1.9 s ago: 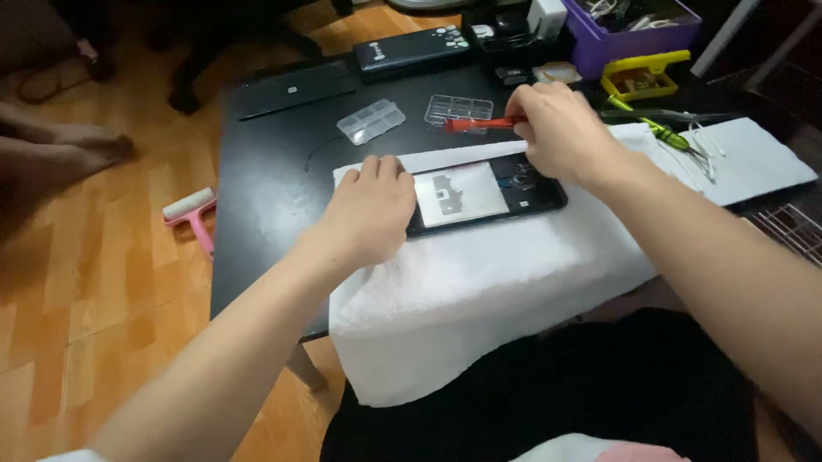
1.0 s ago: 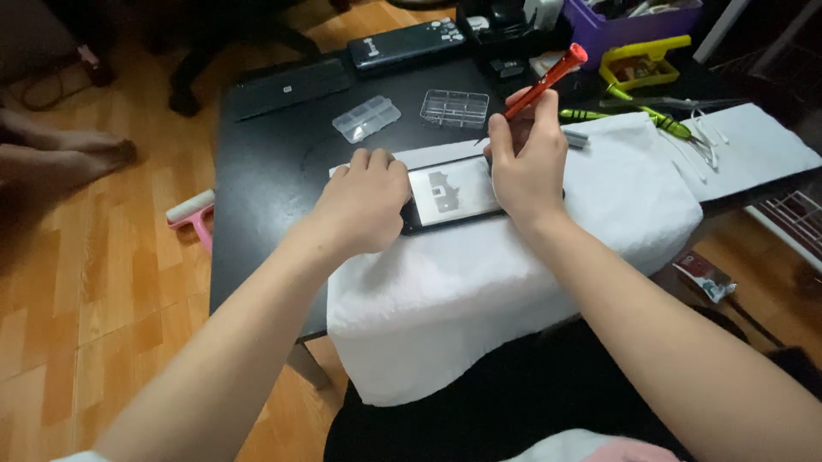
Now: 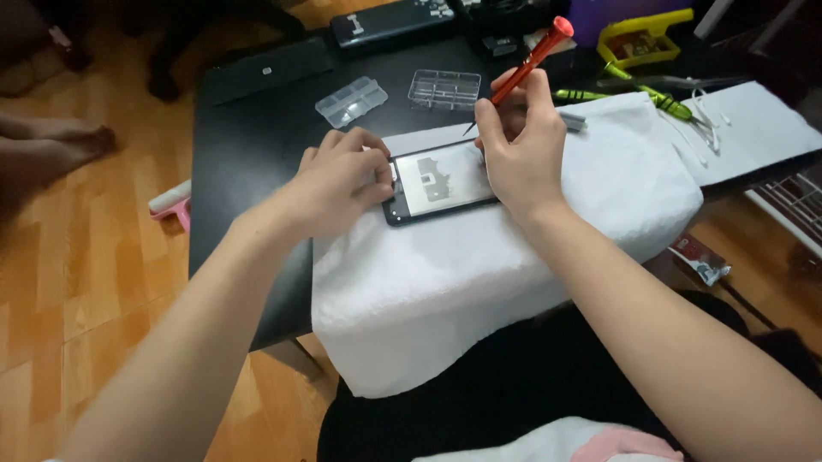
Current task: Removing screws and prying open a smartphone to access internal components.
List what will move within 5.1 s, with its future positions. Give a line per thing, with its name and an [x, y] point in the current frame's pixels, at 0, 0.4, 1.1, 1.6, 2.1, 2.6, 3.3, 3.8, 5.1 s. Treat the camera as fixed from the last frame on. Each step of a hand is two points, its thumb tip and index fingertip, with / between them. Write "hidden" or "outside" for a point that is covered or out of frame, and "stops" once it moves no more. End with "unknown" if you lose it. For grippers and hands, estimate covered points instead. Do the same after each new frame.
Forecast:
red precision screwdriver: [525, 68] [522, 73] [525, 71] [434, 131] [413, 136] [387, 143] [372, 152] [380, 146] [429, 131]
left hand: [389, 186]/[385, 196] [422, 84]/[423, 81] [418, 110]/[423, 108] [394, 145]/[402, 127] [400, 154]/[411, 135] [396, 146]/[407, 144] [395, 162]/[401, 164] [402, 153]/[408, 154] [442, 144]/[448, 147]
right hand: [483, 102]/[497, 92] [480, 103]/[495, 96] [481, 96]/[498, 81] [403, 173]/[408, 159] [380, 178]/[392, 165] [380, 185]/[381, 88] [372, 187]/[354, 101] [374, 186]/[369, 91] [425, 166]/[426, 73]

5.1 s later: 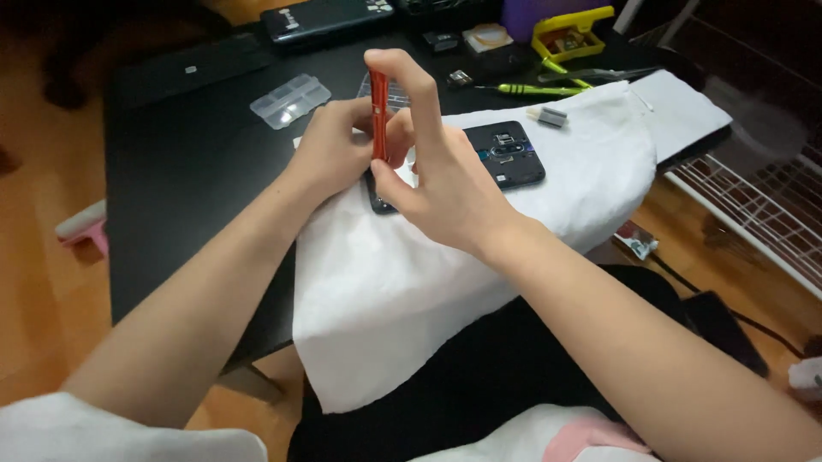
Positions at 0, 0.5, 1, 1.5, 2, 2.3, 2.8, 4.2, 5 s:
red precision screwdriver: [380, 126] [323, 94] [324, 94] [350, 83] [347, 79] [343, 86] [316, 95] [342, 108] [350, 108]
left hand: [393, 139]/[399, 143] [386, 141]/[387, 143] [376, 144]/[386, 143] [380, 141]/[385, 142] [381, 140]/[385, 138] [372, 146]/[381, 140] [375, 138]/[381, 145] [377, 139]/[381, 139] [378, 139]/[381, 134]
right hand: [379, 163]/[372, 62] [380, 156]/[372, 57] [369, 153]/[373, 60] [365, 162]/[367, 53] [386, 148]/[377, 47] [357, 152]/[368, 49] [341, 162]/[351, 53] [356, 156]/[362, 49] [371, 145]/[399, 28]

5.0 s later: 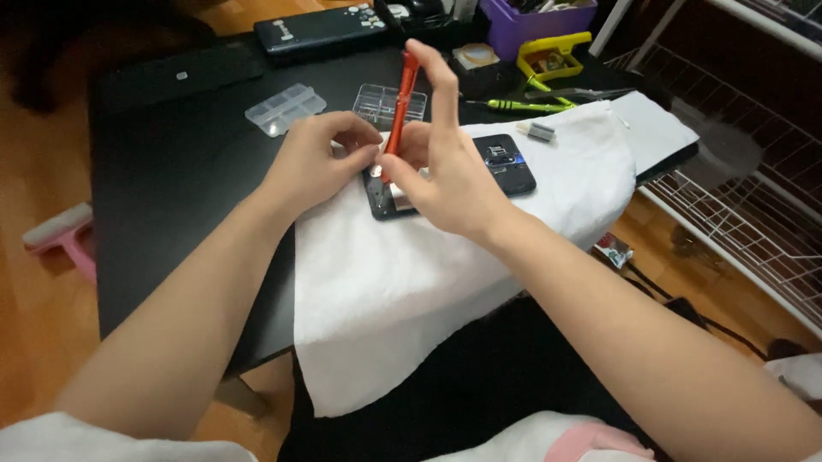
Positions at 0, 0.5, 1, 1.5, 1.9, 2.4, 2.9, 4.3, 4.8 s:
red precision screwdriver: [399, 115] [390, 119] [447, 118] [476, 138] [476, 138] [476, 138] [476, 138] [476, 138] [466, 120]
small gray tool with white tip: [538, 131] [538, 131] [538, 131] [527, 115] [519, 102] [380, 182] [381, 194] [515, 128] [499, 121]
left hand: [378, 150]/[381, 146] [376, 151]/[379, 148] [373, 168]/[364, 148] [385, 217]/[378, 179] [382, 229]/[363, 145] [380, 226]/[362, 143] [378, 224]/[358, 168] [371, 178]/[364, 189] [352, 157]/[361, 174]
right hand: [377, 156]/[410, 45] [376, 166]/[401, 58] [448, 149]/[448, 49] [464, 148]/[465, 120] [522, 120]/[527, 108] [389, 194]/[385, 179] [387, 197]/[380, 182] [533, 127]/[526, 119] [470, 124]/[457, 112]

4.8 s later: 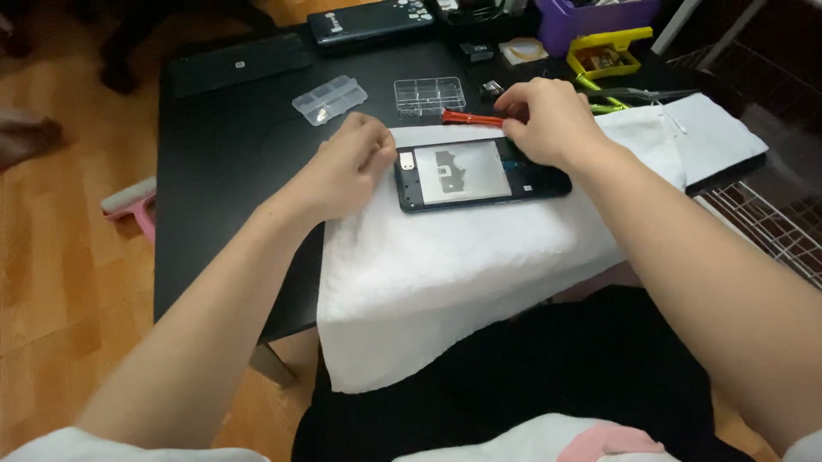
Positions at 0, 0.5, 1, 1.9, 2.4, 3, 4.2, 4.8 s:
red precision screwdriver: [485, 121] [503, 64] [608, 60] [725, 5] hidden [480, 129] [436, 124] [427, 130]
small gray tool with white tip: [536, 120] [516, 111] [515, 118] [508, 116] [502, 103] [515, 98] stops
left hand: [385, 150]/[392, 167] [378, 139]/[376, 130] [415, 103]/[418, 95] [505, 120]/[498, 124] [479, 89]/[487, 96] [421, 142]/[424, 136] [417, 141]/[423, 148] [420, 139]/[422, 146]
right hand: [508, 122]/[496, 109] [516, 82]/[511, 70] [562, 71]/[566, 70] [633, 45]/[648, 25] [514, 121]/[511, 121] [421, 150]/[429, 145] [389, 172]/[415, 67] [372, 194]/[406, 66]

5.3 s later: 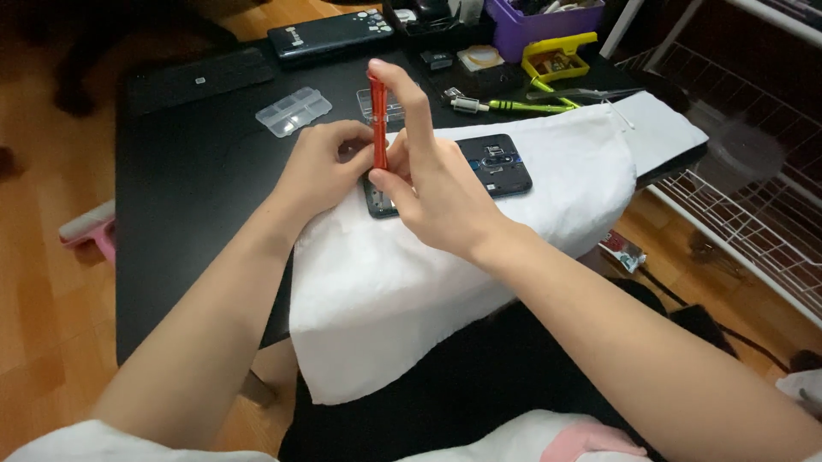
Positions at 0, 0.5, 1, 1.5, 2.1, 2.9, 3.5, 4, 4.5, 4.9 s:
right hand: [376, 175]/[378, 69] [363, 182]/[367, 77] [393, 191]/[376, 73] [374, 177]/[378, 68] [364, 172]/[370, 81] [378, 172]/[377, 72] [373, 171]/[377, 66] [365, 165]/[385, 67] [362, 174]/[393, 71] [389, 164]/[402, 66]

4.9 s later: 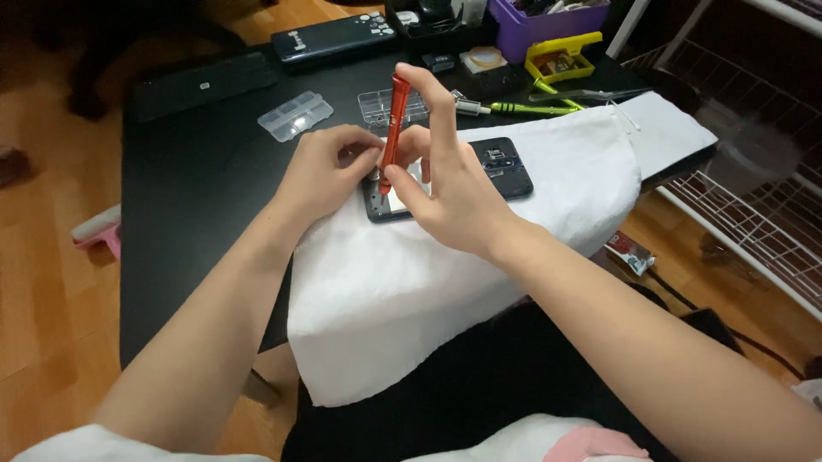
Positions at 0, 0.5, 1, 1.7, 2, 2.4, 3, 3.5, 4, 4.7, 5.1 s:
red precision screwdriver: [393, 133] [388, 136] [402, 132] [455, 139] [531, 125] [584, 121] [585, 126] [584, 127] stops
left hand: [378, 150]/[387, 152] [370, 203]/[368, 191] [385, 220]/[384, 222] [375, 215]/[379, 224] [376, 211]/[377, 221] [374, 201]/[363, 205] [370, 217]/[363, 214] [378, 212]/[359, 212] [358, 219]/[360, 219] [376, 214]/[363, 212] [370, 150]/[355, 168]
right hand: [390, 169]/[402, 72] [377, 174]/[395, 72] [396, 168]/[409, 68] [433, 160]/[475, 96] [521, 140]/[569, 79] [577, 135]/[622, 90] [577, 138]/[623, 92] [574, 139]/[624, 91] stops

